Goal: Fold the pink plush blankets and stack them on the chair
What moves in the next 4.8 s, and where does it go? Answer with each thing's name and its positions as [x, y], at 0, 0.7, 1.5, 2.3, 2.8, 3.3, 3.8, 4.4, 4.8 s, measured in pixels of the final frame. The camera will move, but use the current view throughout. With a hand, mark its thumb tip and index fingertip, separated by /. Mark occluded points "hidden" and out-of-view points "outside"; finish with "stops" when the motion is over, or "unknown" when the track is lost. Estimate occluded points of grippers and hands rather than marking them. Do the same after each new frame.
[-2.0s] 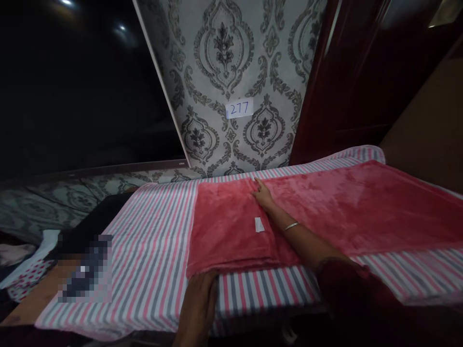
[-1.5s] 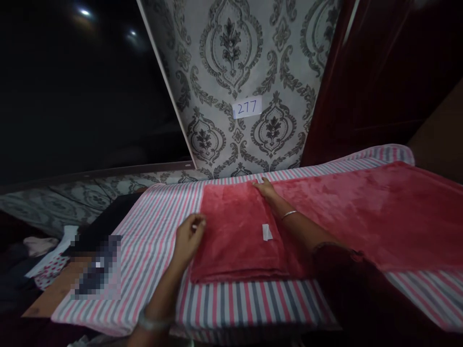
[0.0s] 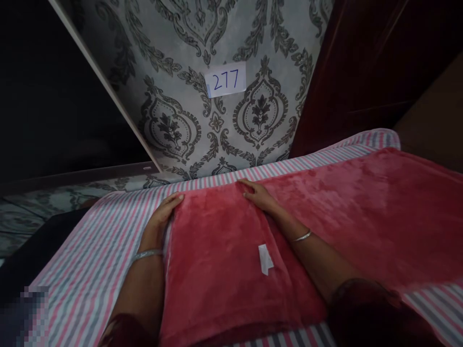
pink plush blanket: [311, 231] [313, 230] [338, 237] [350, 244] [357, 250] [349, 240] [340, 232] [331, 225] [331, 229]
left hand: [186, 196]/[186, 198] [190, 195]/[183, 202] [232, 253]/[227, 226] [238, 272]/[233, 241] [281, 309]/[281, 291] [268, 311]/[279, 306] [276, 311]/[283, 311] [279, 306]/[289, 301] [280, 308]/[289, 302]
right hand: [244, 194]/[237, 179] [245, 192]/[239, 183] [270, 259]/[263, 218] [276, 269]/[269, 230] [284, 259]/[271, 235] [265, 232]/[256, 218] [240, 186]/[244, 188] [244, 181]/[244, 183] [250, 179]/[247, 168]

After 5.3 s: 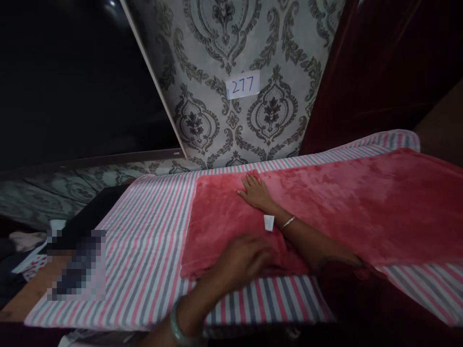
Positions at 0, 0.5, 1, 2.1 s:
pink plush blanket: [318, 214] [314, 213] [315, 209] [335, 214]
left hand: [265, 249]/[271, 250] [220, 192]/[212, 182] [219, 191]/[218, 181] [219, 198]/[219, 187]
right hand: [237, 190]/[242, 178] [237, 190]/[242, 178] [218, 186]/[214, 177] [222, 223]/[223, 206]

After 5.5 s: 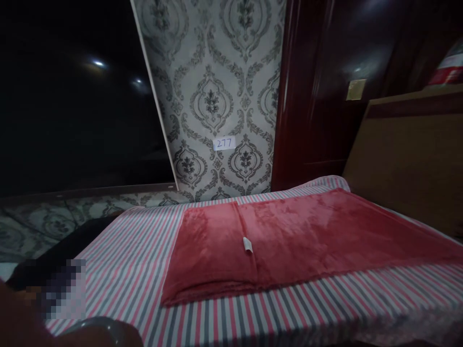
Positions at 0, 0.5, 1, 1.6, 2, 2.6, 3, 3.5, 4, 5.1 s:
pink plush blanket: [297, 236] [297, 236] [297, 236] [296, 235] [294, 234] [291, 236] [288, 237] [281, 238] [285, 239] [293, 233]

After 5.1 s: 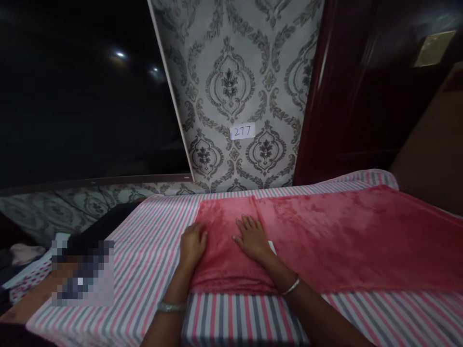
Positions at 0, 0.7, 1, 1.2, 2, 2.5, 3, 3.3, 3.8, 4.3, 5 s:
pink plush blanket: [318, 236] [321, 237] [302, 234] [291, 231] [281, 229] [239, 238] [250, 247] [251, 248] [244, 240] [243, 238] [246, 240]
left hand: [204, 232]/[205, 225] [199, 251]/[188, 239] [194, 267]/[184, 253] [191, 270]/[181, 257] [192, 272]/[184, 256] [111, 267]/[98, 257] [166, 272]/[169, 255] [204, 243]/[207, 224] [224, 245]/[221, 229] stops
right hand: [233, 236]/[236, 221] [236, 234]/[237, 221] [235, 210]/[232, 200] [231, 208]/[228, 195] [232, 204]/[232, 202] [191, 194]/[193, 189] [220, 218]/[219, 209] [272, 223]/[269, 212] [396, 233]/[403, 234] [409, 230]/[411, 231] [392, 230]/[401, 238]

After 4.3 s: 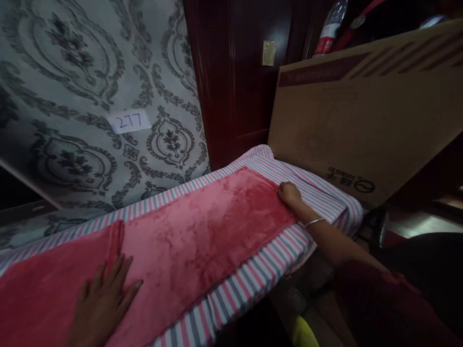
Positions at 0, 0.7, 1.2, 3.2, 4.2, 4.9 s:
pink plush blanket: [159, 260] [164, 261] [168, 264] [173, 260] [134, 288] [113, 301]
left hand: [133, 281]/[128, 259] [133, 283]/[127, 261] [144, 269]/[137, 251] [218, 220]/[210, 209] [180, 209]/[171, 202] [160, 212]/[149, 206]
right hand: [277, 189]/[279, 189] [271, 193]/[276, 195] [273, 192]/[279, 197] [275, 192]/[274, 196] [198, 284]/[174, 267] [168, 312]/[145, 308]

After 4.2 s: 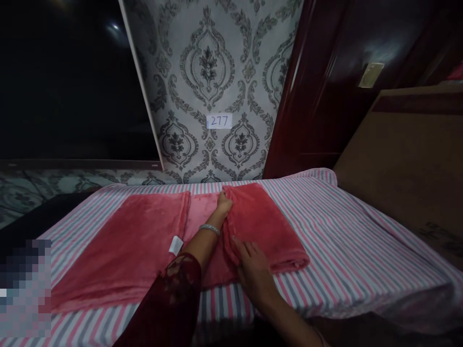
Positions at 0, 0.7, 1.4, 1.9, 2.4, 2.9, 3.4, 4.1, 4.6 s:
pink plush blanket: [195, 241] [183, 242] [181, 236] [182, 241] [182, 239] [185, 243] [186, 242] [188, 234] [186, 240]
left hand: [236, 198]/[229, 189] [220, 194]/[211, 186] [217, 198]/[208, 188] [219, 213]/[206, 196] [218, 226]/[205, 207] [213, 221]/[197, 206] [213, 199]/[205, 187] [260, 200]/[257, 190] [261, 200]/[257, 192]
right hand: [245, 263]/[231, 239] [219, 270]/[205, 257] [205, 278]/[198, 267] [294, 265]/[302, 245] [282, 258]/[288, 235] [289, 266]/[284, 240] [289, 267]/[285, 244] [290, 271]/[277, 249] [290, 274]/[276, 255]

